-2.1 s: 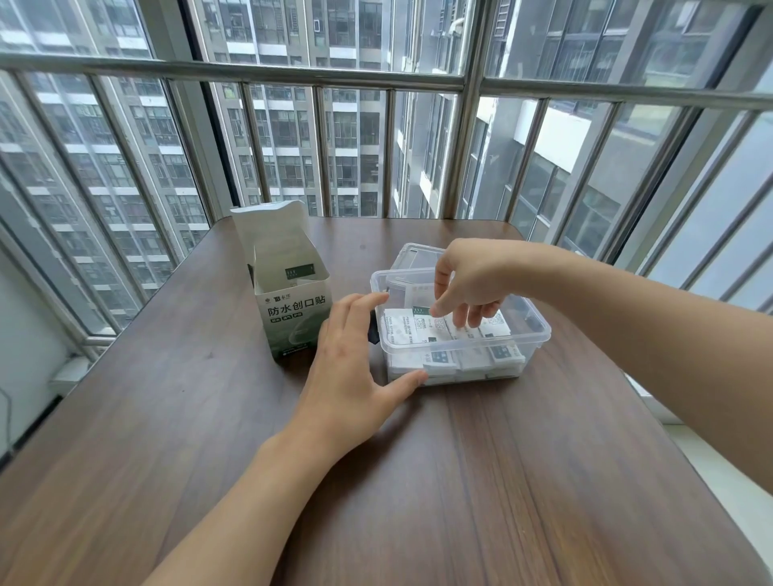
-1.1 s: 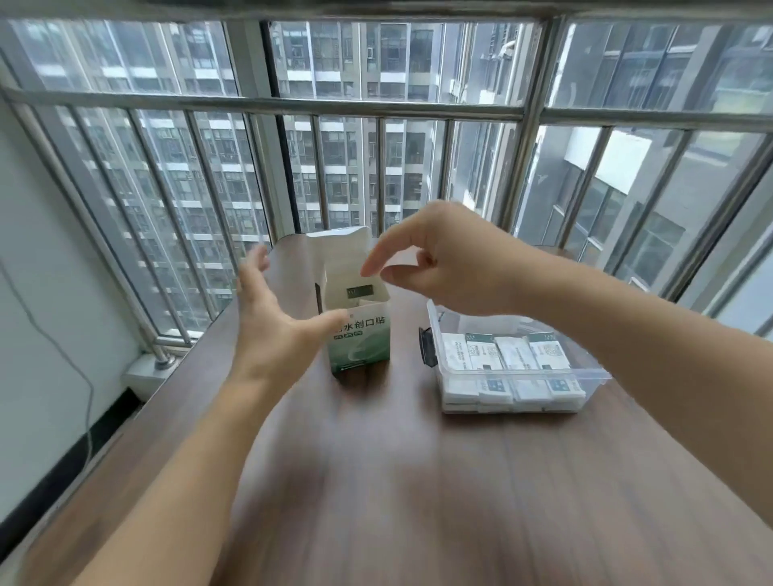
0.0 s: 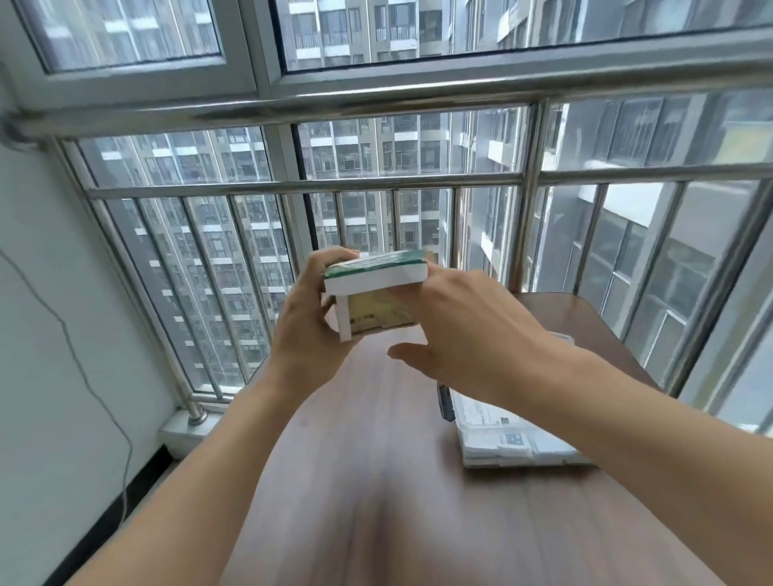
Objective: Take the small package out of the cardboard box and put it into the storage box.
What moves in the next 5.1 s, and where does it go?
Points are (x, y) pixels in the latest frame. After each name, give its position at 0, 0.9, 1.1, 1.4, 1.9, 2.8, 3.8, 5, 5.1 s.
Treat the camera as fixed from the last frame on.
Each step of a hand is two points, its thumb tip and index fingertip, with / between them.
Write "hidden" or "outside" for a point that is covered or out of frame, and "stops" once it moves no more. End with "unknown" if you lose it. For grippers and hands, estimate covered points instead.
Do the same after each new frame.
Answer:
green and white cardboard box: (372, 294) (380, 319) (375, 319) (368, 317) (362, 322) (377, 326) (359, 363) stops
small white bandage packet: hidden hidden hidden hidden hidden (400, 338) (421, 333) (515, 325) (516, 328)
left hand: (367, 324)/(354, 272) (362, 330)/(369, 294) (353, 326)/(361, 294) (340, 322)/(350, 290) (368, 363)/(351, 304) (384, 381)/(370, 318) (307, 326)/(299, 309) (521, 340)/(522, 351) (522, 343)/(516, 357)
right hand: (387, 342)/(365, 274) (382, 357)/(383, 347) (390, 375)/(391, 364) (362, 362)/(365, 353) (381, 337)/(361, 339) (400, 340)/(390, 341) (442, 330)/(435, 337) (520, 320)/(514, 332) (522, 319)/(523, 338)

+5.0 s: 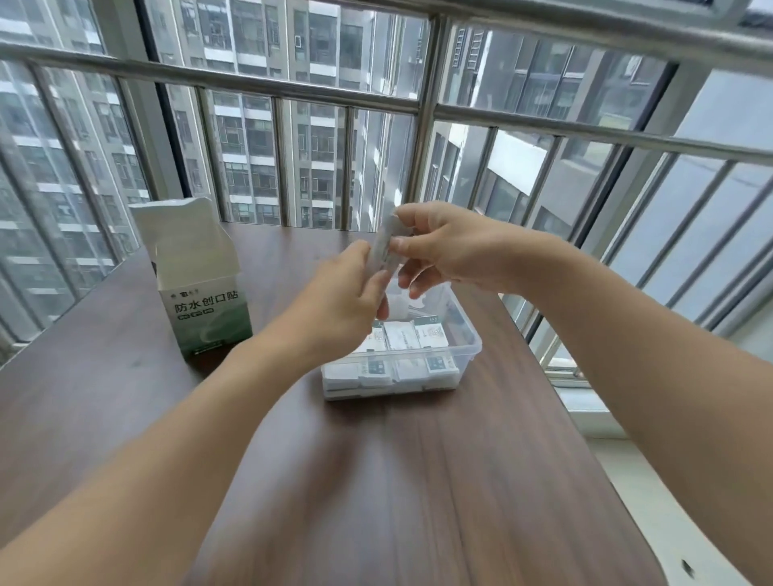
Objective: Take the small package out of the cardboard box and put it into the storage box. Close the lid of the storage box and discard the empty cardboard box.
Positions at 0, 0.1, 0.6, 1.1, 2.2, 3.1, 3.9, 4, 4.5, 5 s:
small white bandage packet: (385, 251) (387, 256) (409, 327) (405, 338) (393, 344) (393, 344) hidden hidden hidden hidden
clear plastic lid with sticker: hidden hidden (372, 273) (372, 273) (398, 284) (388, 275) (386, 316) (388, 315) (383, 315) (381, 315)
left hand: (389, 267)/(388, 279) (391, 271)/(384, 286) (340, 273)/(342, 278) (333, 277)/(331, 277) (319, 290)/(323, 285) (269, 248)/(298, 278) (309, 303)/(316, 317) (315, 296)/(311, 325) (311, 299)/(286, 326) (318, 273)/(281, 314)
right hand: (390, 245)/(382, 258) (393, 246)/(392, 265) (415, 299)/(389, 306) (404, 322)/(386, 325) (423, 312)/(432, 276) (448, 327)/(426, 266) (433, 315)/(421, 276) (435, 309)/(442, 285) (451, 298)/(477, 325) (449, 283)/(474, 304)

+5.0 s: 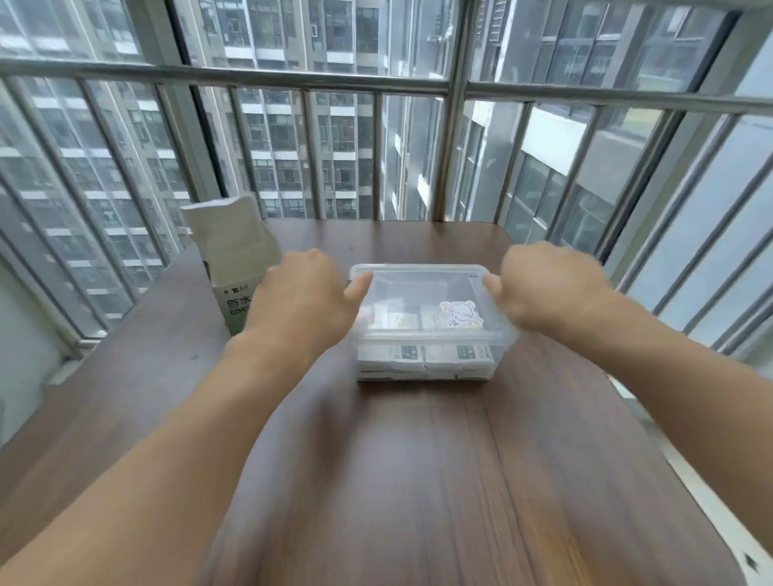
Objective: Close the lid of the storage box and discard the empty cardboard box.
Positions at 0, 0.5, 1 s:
green and white cardboard box: (238, 272) (207, 278) outside
left hand: (363, 264)/(329, 305) (246, 329)/(204, 263) outside
right hand: (493, 269)/(522, 289) (208, 300)/(217, 268) outside

